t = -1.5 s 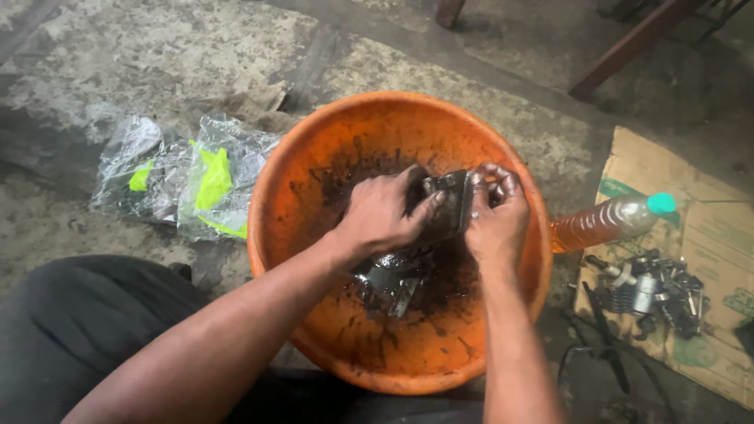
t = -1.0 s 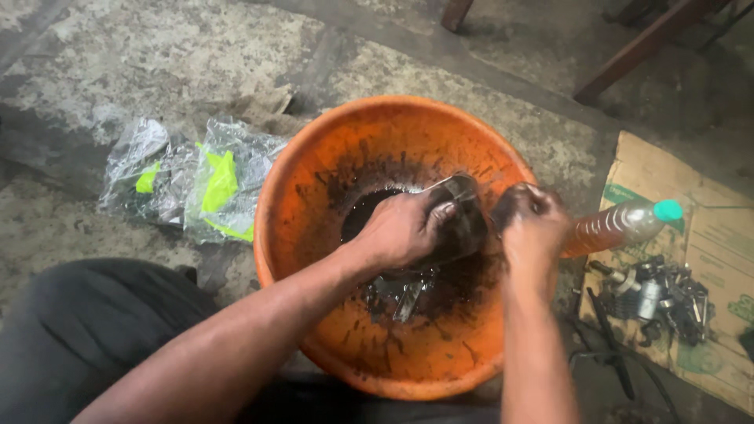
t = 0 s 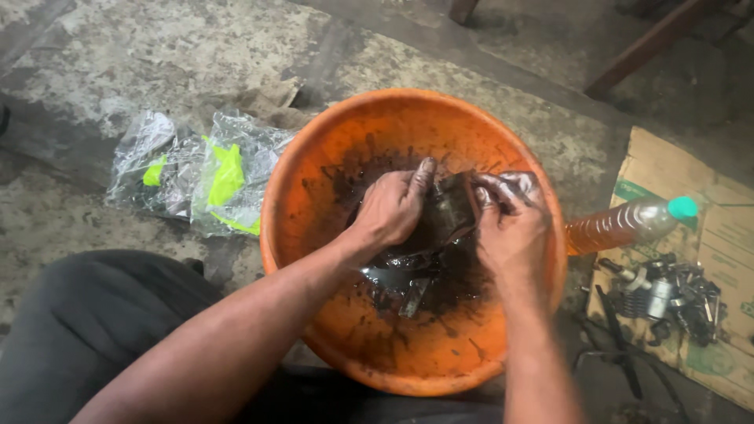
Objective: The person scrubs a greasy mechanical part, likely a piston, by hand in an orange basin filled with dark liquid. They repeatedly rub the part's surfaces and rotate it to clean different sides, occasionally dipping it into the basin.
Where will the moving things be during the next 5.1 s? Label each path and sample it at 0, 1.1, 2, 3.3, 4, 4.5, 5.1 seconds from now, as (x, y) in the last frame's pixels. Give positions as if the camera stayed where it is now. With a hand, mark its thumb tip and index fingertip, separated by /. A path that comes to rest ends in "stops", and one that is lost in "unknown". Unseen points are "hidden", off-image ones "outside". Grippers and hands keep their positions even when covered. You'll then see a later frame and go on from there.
greasy metal engine cover: (438, 214) (430, 222) (438, 220) (425, 223) (435, 215) (433, 221) (442, 242)
dark piece of sandpaper: (474, 200) (451, 219) (482, 205) (450, 220) (442, 246) (475, 216) (512, 199)
left hand: (423, 165)/(411, 198) (411, 165)/(403, 201) (415, 166)/(408, 201) (415, 166)/(409, 198) (414, 163)/(408, 198) (412, 164)/(402, 195) (407, 167)/(421, 188)
right hand: (489, 197)/(487, 178) (443, 208)/(436, 204) (472, 192)/(478, 185) (436, 219)/(437, 208) (424, 233)/(429, 231) (478, 206)/(477, 195) (532, 172)/(516, 162)

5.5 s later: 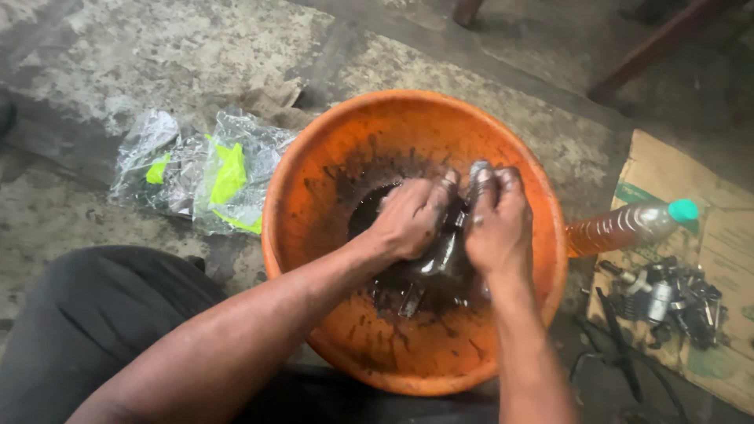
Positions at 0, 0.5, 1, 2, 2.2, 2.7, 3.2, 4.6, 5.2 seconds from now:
greasy metal engine cover: (445, 245) (442, 226) (445, 216) (437, 215) (438, 224) (439, 226) (436, 225) (440, 227) (438, 234)
dark piece of sandpaper: (476, 191) (495, 188) (485, 196) (480, 202) (495, 189) (495, 191) (494, 185) (500, 188) (496, 214)
left hand: (441, 182)/(437, 211) (454, 212)/(433, 205) (445, 199)/(444, 195) (444, 196)/(447, 188) (444, 207)/(448, 201) (445, 208)/(452, 200) (444, 209)/(450, 199) (447, 214)/(442, 205) (449, 211)/(436, 205)
right hand: (484, 169)/(480, 182) (489, 182)/(491, 190) (490, 197)/(486, 182) (482, 187)/(488, 172) (486, 186)/(488, 180) (490, 187)/(495, 186) (489, 182)/(490, 179) (504, 174)/(505, 177) (511, 188)/(507, 196)

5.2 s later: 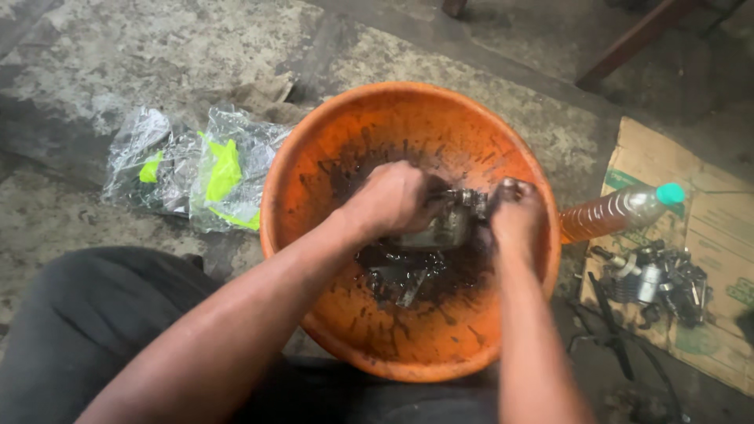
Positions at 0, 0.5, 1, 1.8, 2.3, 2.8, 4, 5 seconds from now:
greasy metal engine cover: (438, 220) (454, 219) (453, 216) (430, 209) (427, 209) (426, 213) (416, 221) (432, 205)
dark piece of sandpaper: (495, 200) (502, 217) (494, 213) (498, 209) (517, 191) (488, 216) (477, 215) (496, 188)
left hand: (449, 198)/(436, 192) (458, 201)/(454, 196) (461, 208)/(452, 201) (438, 185)/(435, 175) (448, 188)/(436, 179) (439, 193)/(434, 180) (435, 204)/(430, 188) (424, 167)/(426, 163)
right hand: (509, 174)/(505, 183) (518, 189)/(507, 190) (515, 189)/(504, 193) (501, 183)/(493, 179) (523, 164)/(523, 158) (483, 191)/(474, 188) (478, 208)/(472, 199) (513, 173)/(494, 173)

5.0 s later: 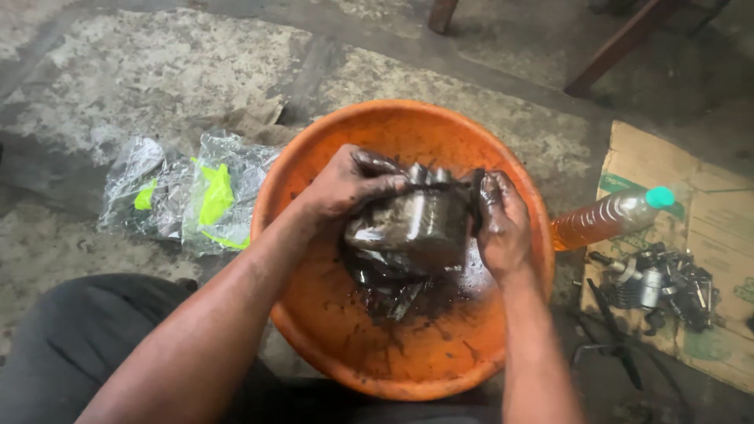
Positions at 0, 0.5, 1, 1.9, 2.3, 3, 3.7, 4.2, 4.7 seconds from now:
greasy metal engine cover: (412, 221) (403, 230) (414, 215) (392, 213) (397, 207) (394, 210) (398, 214) (406, 201) (433, 201)
dark piece of sandpaper: (476, 200) (431, 206) (459, 209) (412, 228) (432, 221) (412, 228) (407, 206) (454, 196) (502, 195)
left hand: (402, 185)/(405, 180) (411, 160)/(405, 192) (388, 154)/(389, 190) (392, 155)/(384, 187) (389, 148)/(380, 184) (396, 152)/(388, 183) (388, 151)/(395, 183) (363, 142)/(367, 175) (362, 138)/(370, 150)
right hand: (490, 186)/(472, 186) (438, 193)/(433, 187) (466, 189)/(475, 165) (414, 193)/(411, 184) (434, 185)/(434, 175) (420, 190)/(417, 181) (413, 190)/(413, 179) (454, 170)/(460, 165) (527, 168)/(511, 166)

